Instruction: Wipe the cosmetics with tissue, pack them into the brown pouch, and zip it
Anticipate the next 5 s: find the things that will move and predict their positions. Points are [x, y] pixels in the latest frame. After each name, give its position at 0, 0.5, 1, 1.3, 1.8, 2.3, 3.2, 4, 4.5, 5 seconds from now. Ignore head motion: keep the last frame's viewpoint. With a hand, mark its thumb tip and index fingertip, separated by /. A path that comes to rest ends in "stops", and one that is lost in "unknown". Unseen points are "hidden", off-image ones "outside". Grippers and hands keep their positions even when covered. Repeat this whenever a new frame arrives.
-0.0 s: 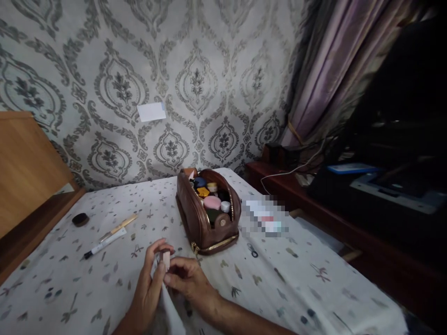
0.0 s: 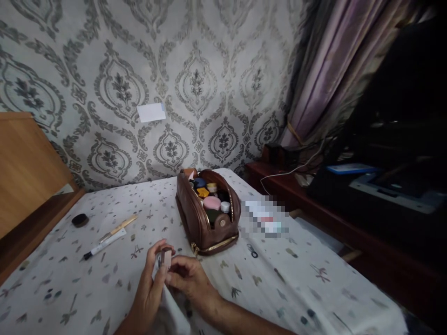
white tissue: [172, 310] [167, 295] [160, 277] [164, 286] [169, 285] [174, 287] [173, 297] [122, 241] [86, 220] [116, 234]
small pinkish perfume bottle: [167, 260] [171, 263] [203, 171] [201, 170] [197, 177] hidden hidden hidden hidden hidden
round black and gold jar: [80, 220] [80, 220] [80, 220] [80, 220] [80, 220] [80, 220] [80, 220] [80, 220] [81, 217] [111, 221]
left hand: [161, 260]/[162, 244] [157, 258]/[167, 256] [156, 253]/[165, 265] [164, 258]/[168, 270] [165, 263]/[173, 270] [174, 273]/[181, 278] [178, 278]/[183, 283] [112, 219]/[118, 226] [88, 218]/[86, 216] [114, 216]/[115, 216]
right hand: [162, 277]/[167, 279] [157, 278]/[166, 275] [197, 179]/[200, 170] [205, 173]/[202, 164] [197, 179]/[194, 179] [208, 191]/[205, 185] unknown

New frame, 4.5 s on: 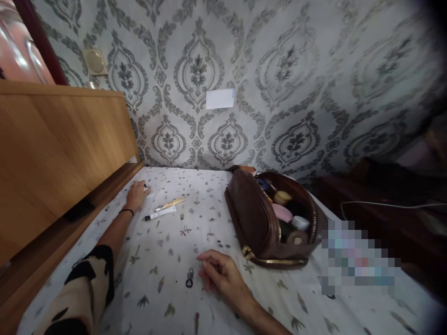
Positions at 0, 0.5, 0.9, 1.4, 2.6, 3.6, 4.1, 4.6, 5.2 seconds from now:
white tissue: [145, 189] [173, 210] [214, 261] [215, 279] [212, 282] [221, 289] [205, 293] [208, 281] [216, 278]
round black and gold jar: [142, 185] [173, 197] [217, 247] [218, 256] [226, 258] [219, 250] [216, 255] [261, 235] [267, 185]
left hand: [147, 188]/[145, 186] [175, 193]/[173, 194] [219, 244]/[215, 246] [217, 240]/[214, 243] [214, 244]/[215, 235] [220, 251]/[219, 236] [203, 243]/[204, 239] [214, 243]/[211, 261] [227, 251]/[217, 269]
right hand: [196, 260]/[194, 261] [214, 252]/[202, 244] [224, 250]/[208, 249] [221, 258]/[215, 239] [207, 269]/[213, 242] [213, 258]/[218, 239] [211, 267]/[217, 240] [255, 244]/[257, 219] [269, 193]/[271, 184]

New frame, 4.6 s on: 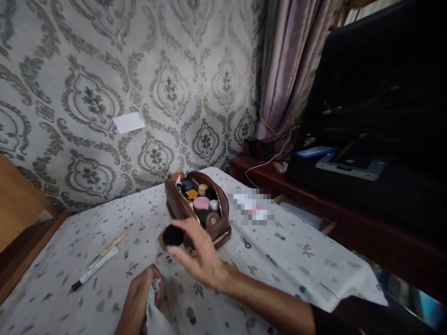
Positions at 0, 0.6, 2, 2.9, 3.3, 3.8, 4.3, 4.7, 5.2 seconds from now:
white tissue: [155, 309] [158, 301] [103, 282] [140, 294] [158, 306] [141, 262] [153, 257] [157, 261] [136, 256]
round black and gold jar: [172, 237] [186, 186] stops
white cosmetic tube: [98, 265] [98, 265] [99, 261] [134, 256] [153, 254] [150, 258] [161, 238] [158, 241] [145, 262]
small black tube cap: [76, 286] [76, 286] hidden hidden hidden [157, 289] [168, 264] [167, 267] [161, 275]
left hand: [151, 265]/[158, 284] [161, 267]/[162, 289] [91, 257]/[95, 255] [139, 256]/[135, 255] [155, 257]/[153, 263] [131, 240]/[143, 246] [156, 259]/[152, 255] [162, 263]/[160, 257] [142, 254]/[138, 256]
right hand: [170, 247]/[169, 223] [190, 192]/[190, 183] [167, 256]/[176, 268] [153, 272]/[150, 266] [147, 286]/[154, 268] [155, 272]/[154, 267] [163, 252]/[160, 247] [161, 256]/[164, 256] [147, 282]/[155, 275]

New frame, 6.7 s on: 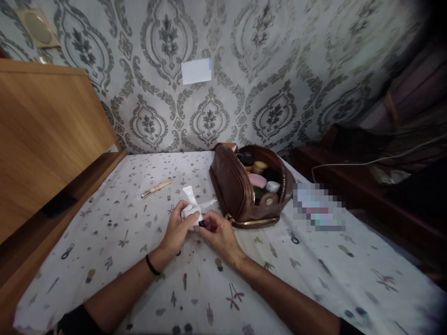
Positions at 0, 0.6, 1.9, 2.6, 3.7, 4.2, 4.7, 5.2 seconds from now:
white tissue: [190, 213] [177, 204] [186, 203] [177, 201] [182, 214] [186, 213] [177, 209] [189, 216]
white cosmetic tube: [192, 201] [186, 205] [192, 205] [189, 208] [189, 210] [185, 205] [187, 211] [193, 201]
small black tube cap: [202, 223] [196, 223] [200, 225] [199, 227] [198, 228] [197, 229] [195, 230] [199, 223]
left hand: [199, 211]/[191, 212] [186, 198]/[182, 197] [193, 204]/[185, 189] [183, 194]/[183, 188] [183, 193]/[191, 195] [188, 200]/[193, 197] [180, 197]/[183, 191] [200, 213]/[203, 201]
right hand: [192, 227]/[202, 227] [198, 222]/[196, 224] [191, 228]/[205, 228] [191, 229]/[201, 230] [191, 233]/[200, 233] [194, 224]/[196, 234] [195, 226]/[193, 232] [194, 226]/[200, 226]

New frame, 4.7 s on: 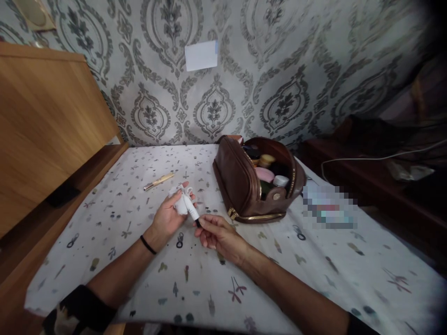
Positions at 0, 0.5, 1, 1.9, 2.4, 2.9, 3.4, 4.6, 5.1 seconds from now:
white tissue: [180, 202] [192, 209] [188, 220] [174, 213] [184, 211] [181, 212] [183, 213] [183, 214] [179, 215]
white cosmetic tube: [190, 205] [196, 194] [205, 201] [207, 203] [202, 210] stops
small black tube cap: [198, 223] [202, 216] [197, 209] [188, 196] [188, 197] [186, 200] [188, 199] [186, 199] [184, 201]
left hand: [183, 190]/[186, 184] [203, 206]/[207, 195] [200, 209]/[209, 220] [185, 198]/[176, 210] [187, 196]/[189, 198] [187, 192]/[179, 206] [188, 195]/[186, 201] [187, 189]/[180, 205] [185, 191]/[183, 210]
right hand: [198, 219]/[196, 226] [197, 219]/[203, 219] [210, 204]/[206, 206] [219, 199]/[219, 208] [206, 208]/[206, 216] [200, 217]/[199, 217] [201, 214]/[202, 212] stops

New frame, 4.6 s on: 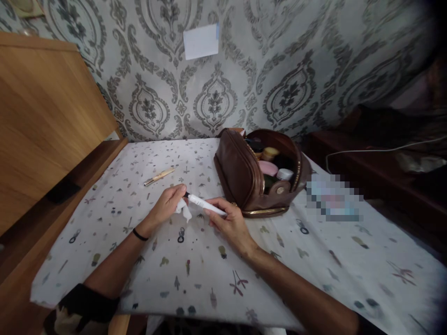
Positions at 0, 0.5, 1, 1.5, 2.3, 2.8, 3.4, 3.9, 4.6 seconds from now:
white tissue: [184, 209] [180, 210] [182, 212] [179, 207] [180, 211] [183, 213] [183, 213] [185, 207] [175, 204]
left hand: [188, 184]/[181, 200] [186, 186]/[184, 205] [187, 186]/[186, 207] [179, 181]/[178, 201] [184, 183]/[185, 210] [185, 181]/[186, 209] [188, 189]/[184, 202] [189, 193]/[190, 193] [185, 187]/[188, 186]

